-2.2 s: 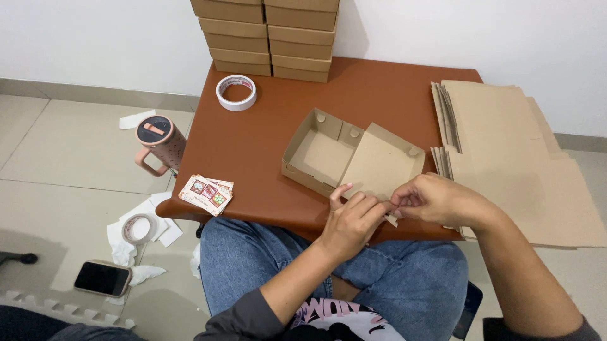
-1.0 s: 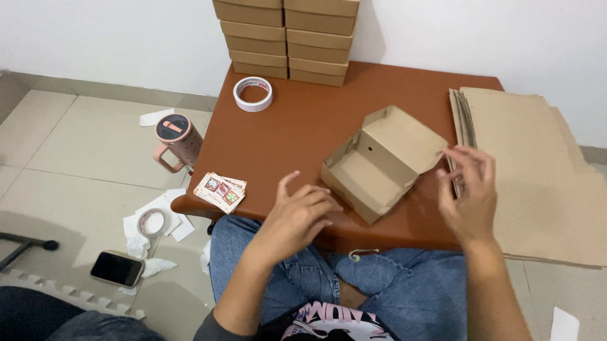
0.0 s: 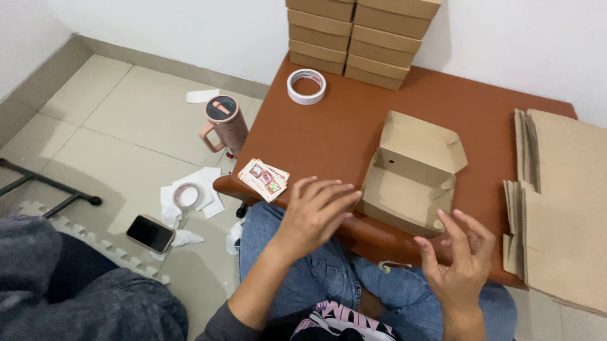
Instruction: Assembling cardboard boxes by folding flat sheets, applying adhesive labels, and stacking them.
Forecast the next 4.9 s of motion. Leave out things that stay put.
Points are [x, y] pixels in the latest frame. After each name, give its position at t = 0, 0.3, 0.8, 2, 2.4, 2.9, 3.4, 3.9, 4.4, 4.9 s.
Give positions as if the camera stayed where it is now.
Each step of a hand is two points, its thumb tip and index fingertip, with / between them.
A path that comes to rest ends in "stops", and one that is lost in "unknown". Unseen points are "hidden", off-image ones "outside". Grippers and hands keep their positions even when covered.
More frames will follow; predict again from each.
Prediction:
brown cardboard box with hinged lid: [414, 176] [414, 176] [414, 176] [414, 176] [414, 176] [420, 170] [421, 165] [426, 179] [412, 191] [412, 188]
printed label card: hidden [263, 181] [262, 178] [419, 184] [406, 185] [409, 180] [409, 180] [409, 180] hidden hidden
left hand: [350, 213]/[357, 193] [259, 210]/[255, 161] [259, 197]/[261, 167] [390, 176]/[396, 166] [380, 173]/[389, 174] [398, 127]/[381, 130] [386, 134]/[380, 125] [368, 154]/[390, 138] [375, 163]/[388, 158] [370, 206]/[379, 186]
right hand: [417, 236]/[442, 212] [280, 225]/[289, 194] [271, 199]/[279, 174] [440, 196]/[438, 192] [423, 186]/[420, 185] [473, 157]/[476, 165] [474, 156]/[482, 141] [476, 184]/[477, 168] [464, 195]/[449, 180] [453, 235]/[461, 208]

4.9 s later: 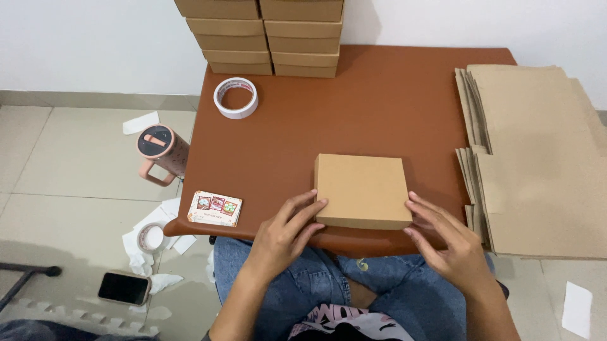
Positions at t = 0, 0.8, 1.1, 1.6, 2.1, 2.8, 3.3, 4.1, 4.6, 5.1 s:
brown cardboard box with hinged lid: [361, 190] [364, 190] [377, 135] [379, 69] [370, 49] [376, 49] stops
left hand: [319, 224]/[323, 201] [325, 223]/[323, 202] [343, 162]/[344, 148] [346, 86]/[348, 78] [335, 63]/[341, 58] [356, 141]/[351, 118] [379, 231]/[381, 199] [470, 246]/[492, 217] [471, 251]/[486, 220] [469, 249]/[484, 218]
right hand: [412, 231]/[413, 202] [396, 234]/[408, 213] [416, 166]/[419, 154] [413, 92]/[412, 82] [404, 68]/[402, 60] [382, 131]/[395, 109] [389, 248]/[402, 214] [501, 248]/[529, 231] [498, 250]/[524, 232] [524, 251]/[528, 235]

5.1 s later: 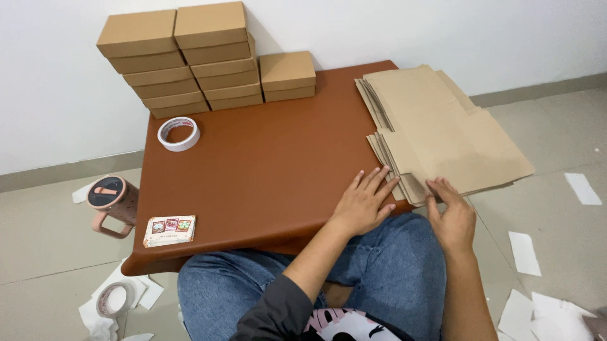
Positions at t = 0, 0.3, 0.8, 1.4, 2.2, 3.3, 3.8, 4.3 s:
flat die-cut cardboard sheet: [442, 137] [445, 132] [366, 171] [304, 175] [296, 174] [300, 172] stops
left hand: [393, 208]/[397, 180] [396, 205]/[396, 183] [318, 230]/[323, 233] [253, 245]/[251, 252] [272, 242]/[247, 208] [257, 229]/[239, 219] [285, 230]/[275, 207] [271, 224]/[271, 205]
right hand: [431, 197]/[430, 184] [424, 181]/[420, 168] [330, 241]/[329, 228] [361, 230]/[357, 222] [346, 222]/[368, 180] [350, 212]/[362, 184] [315, 224]/[306, 197] [315, 227]/[302, 208]

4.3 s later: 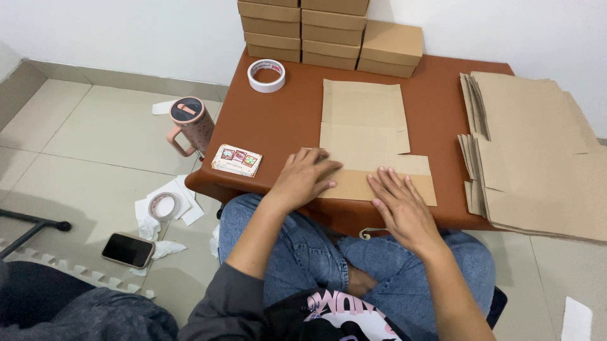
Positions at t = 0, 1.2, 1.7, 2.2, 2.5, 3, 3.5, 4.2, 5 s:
flat die-cut cardboard sheet: [367, 144] [365, 140] [362, 144] [359, 143] [363, 141] [365, 142] [361, 169] [366, 157] [365, 155]
left hand: [333, 184]/[337, 167] [311, 173]/[319, 166] [302, 173]/[309, 158] [308, 174]/[315, 163] [315, 211]/[333, 168] [331, 191]/[336, 168] [289, 217]/[309, 207] [309, 163]/[301, 158] [304, 162]/[311, 124]
right hand: [375, 201]/[367, 179] [386, 210]/[404, 180] [286, 213]/[303, 177] [362, 217]/[380, 166] [376, 220]/[392, 174] [382, 218]/[394, 173] [438, 240]/[417, 213] [413, 179]/[438, 156] [311, 190]/[324, 154]

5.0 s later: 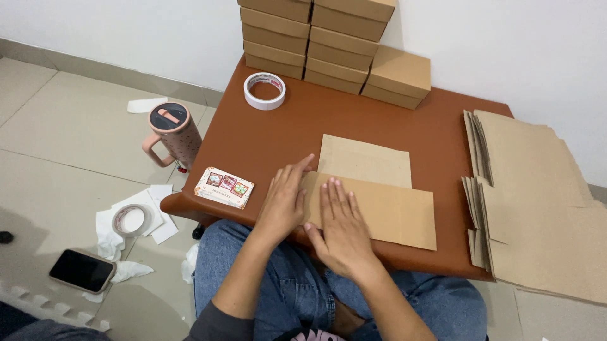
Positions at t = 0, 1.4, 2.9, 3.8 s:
flat die-cut cardboard sheet: [368, 194] [402, 186] [360, 201] [368, 197]
left hand: [302, 196]/[313, 157] [349, 177]/[337, 170] [318, 207]/[316, 197] [314, 198]/[312, 196]
right hand: [307, 226]/[323, 188] [424, 198]/[434, 193] [399, 216]/[393, 202] [320, 204]/[320, 171]

